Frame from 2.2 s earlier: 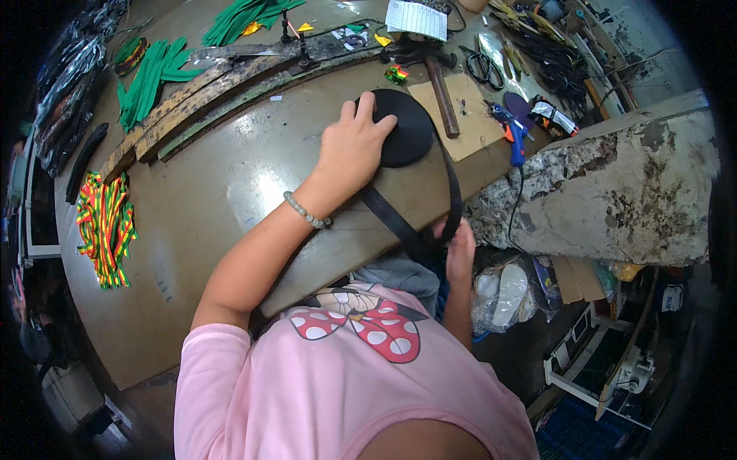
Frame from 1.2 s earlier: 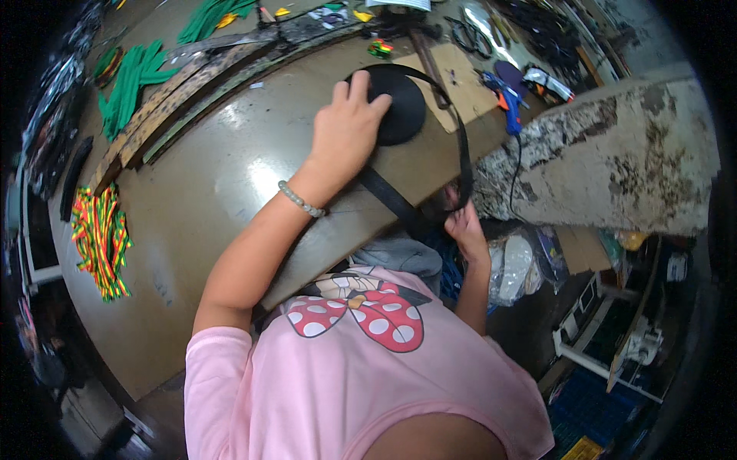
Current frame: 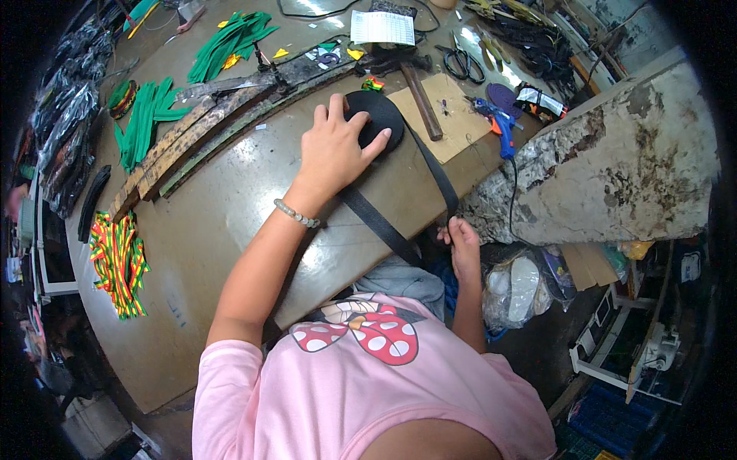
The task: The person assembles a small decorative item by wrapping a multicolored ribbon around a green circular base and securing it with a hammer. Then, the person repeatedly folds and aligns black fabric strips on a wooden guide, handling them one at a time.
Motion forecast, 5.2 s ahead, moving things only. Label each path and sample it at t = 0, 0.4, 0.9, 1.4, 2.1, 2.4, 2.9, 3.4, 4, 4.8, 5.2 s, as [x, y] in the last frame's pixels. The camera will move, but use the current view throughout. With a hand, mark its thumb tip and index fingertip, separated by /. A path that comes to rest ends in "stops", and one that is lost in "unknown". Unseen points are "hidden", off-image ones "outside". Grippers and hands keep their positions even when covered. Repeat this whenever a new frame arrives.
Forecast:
black webbing roll: [371, 123] [369, 124] [372, 125] [376, 127] [384, 134] stops
long black webbing strap: [450, 207] [452, 216] [458, 215] [457, 217] [443, 218] [446, 204] [443, 206] [438, 196] [401, 198] [233, 76] [234, 70]
left hand: [385, 135]/[363, 120] [381, 125]/[362, 119] [381, 122]/[368, 119] [385, 128]/[372, 124] [400, 143]/[380, 128] [403, 144]/[385, 128] [400, 148]/[383, 131] [397, 143]/[380, 128] [389, 93]/[436, 106] [177, 84]/[179, 88] [188, 95]/[182, 99]
right hand: [453, 224]/[444, 235] [465, 231]/[451, 232] [469, 233]/[458, 231] [444, 255]/[445, 257] [467, 239]/[450, 242] [439, 237]/[431, 252] [450, 222]/[435, 235] [449, 216]/[438, 225] [452, 198]/[443, 182] [305, 58]/[316, 68] [278, 31]/[290, 38]

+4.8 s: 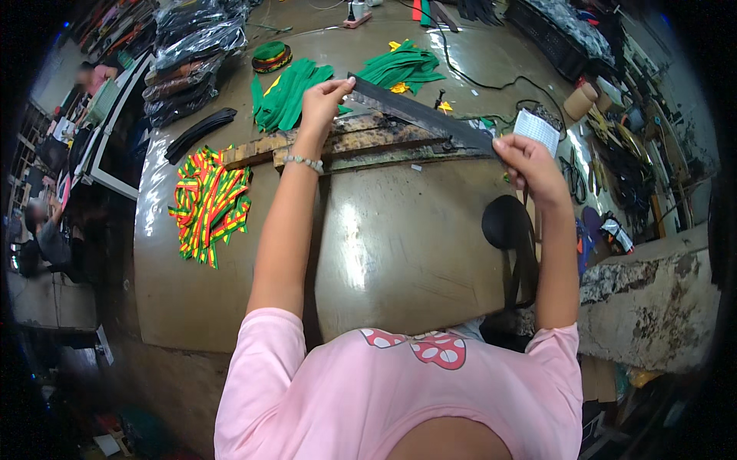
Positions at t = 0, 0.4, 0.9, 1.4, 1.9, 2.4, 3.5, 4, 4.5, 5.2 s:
long black webbing strap: [421, 115] [410, 102] [411, 109] [479, 106] [356, 100] [405, 112] [400, 98] [467, 131] [354, 100] [401, 112]
left hand: [356, 84]/[352, 87] [349, 95]/[338, 95] [350, 99]/[346, 110] [351, 98]/[347, 95] [348, 99]/[345, 110] [351, 99]/[345, 109] stops
right hand: [496, 144]/[496, 153] [473, 100]/[476, 109] [471, 113]/[479, 125] [463, 101]/[467, 109] [357, 95]/[362, 92] [464, 129]/[469, 140] [446, 94]/[461, 105] [466, 126]/[481, 136] [359, 94]/[363, 93] [463, 135]/[469, 145]

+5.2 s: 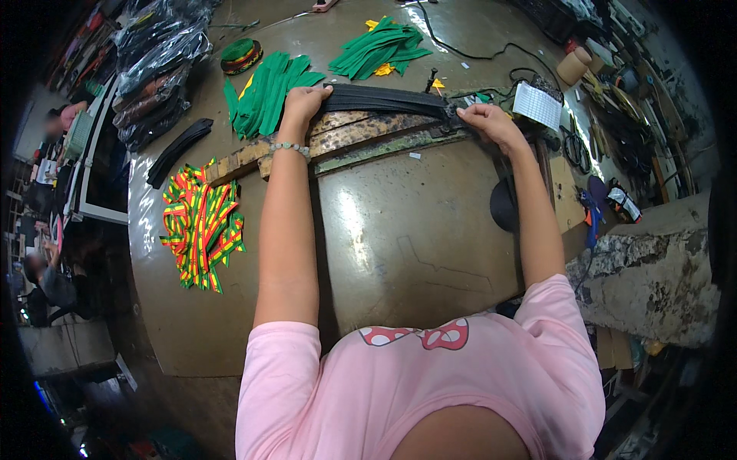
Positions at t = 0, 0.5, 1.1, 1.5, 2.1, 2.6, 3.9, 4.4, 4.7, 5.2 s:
long black webbing strap: [389, 95] [339, 71] [390, 88] [394, 97] [339, 90] [394, 95] [391, 90] [457, 81] [333, 89] [383, 84]
cut black webbing strips: [385, 105] [385, 105] [385, 105] [385, 105] [385, 105] [385, 105] [385, 105] [370, 107] [365, 116] [365, 116]
right hand: [459, 113]/[467, 123] [350, 67]/[355, 61] [447, 86]/[459, 94] [464, 115]/[471, 125] [337, 86]/[344, 82] [458, 102]/[467, 114] [448, 87]/[461, 98] [456, 80]/[462, 87] [335, 79]/[341, 75] [435, 80]/[452, 89]

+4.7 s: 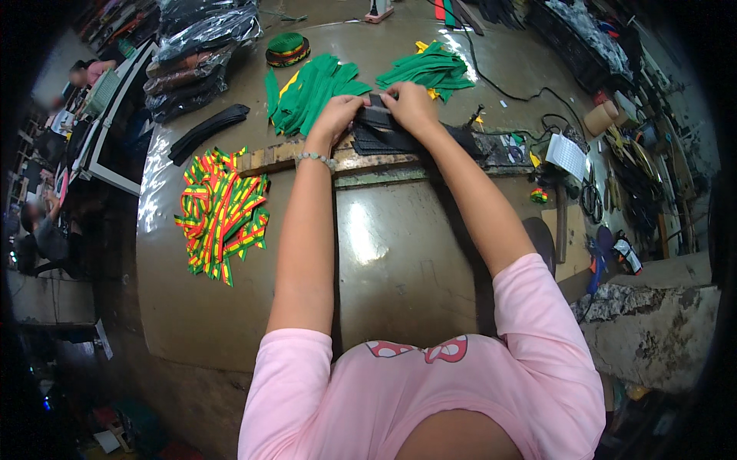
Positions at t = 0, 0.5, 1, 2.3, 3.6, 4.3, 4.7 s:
long black webbing strap: [378, 103] [427, 109] [501, 152] [434, 122] [436, 122] [383, 107] [437, 117]
cut black webbing strips: [397, 136] [397, 136] [420, 132] [419, 140] stops
right hand: [383, 94]/[389, 91] [480, 116]/[492, 126] [502, 143]/[510, 150] [499, 152]/[503, 159] [491, 148]/[495, 157] [382, 98]/[389, 97] [494, 126]/[498, 133]

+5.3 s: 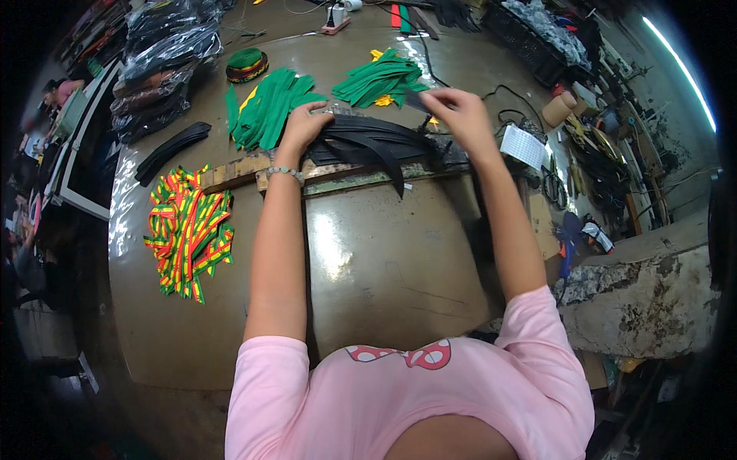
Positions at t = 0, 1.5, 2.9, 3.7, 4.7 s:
long black webbing strap: [418, 101] [334, 110] [335, 113] [387, 126] [353, 112]
right hand: [421, 104]/[423, 103] [341, 103]/[347, 100] [341, 105]/[346, 105] [447, 151]/[452, 161] [380, 110]/[391, 108]

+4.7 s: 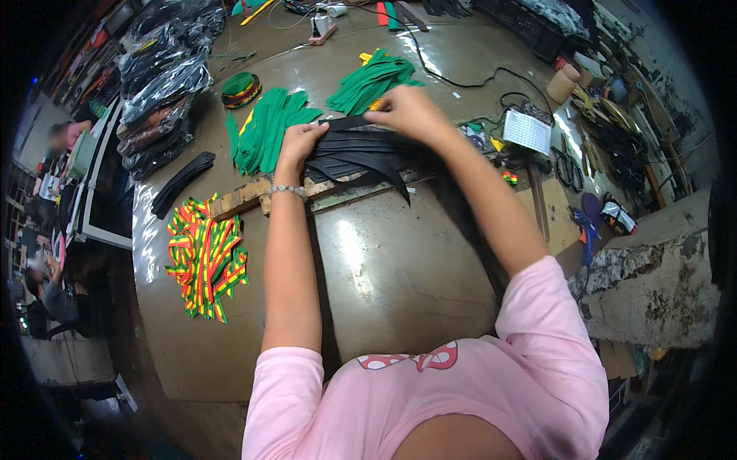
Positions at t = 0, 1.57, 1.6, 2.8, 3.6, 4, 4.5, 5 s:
long black webbing strap: [348, 122] [373, 119] [379, 120] [338, 123] [450, 125] [332, 126] [384, 123] [459, 142]
right hand: [371, 117]/[384, 112] [416, 112]/[431, 115] [426, 115]/[439, 120] [350, 117]/[360, 112] [454, 119]/[464, 126] [338, 122]/[343, 119] [436, 118]/[448, 124] [464, 130]/[474, 135]

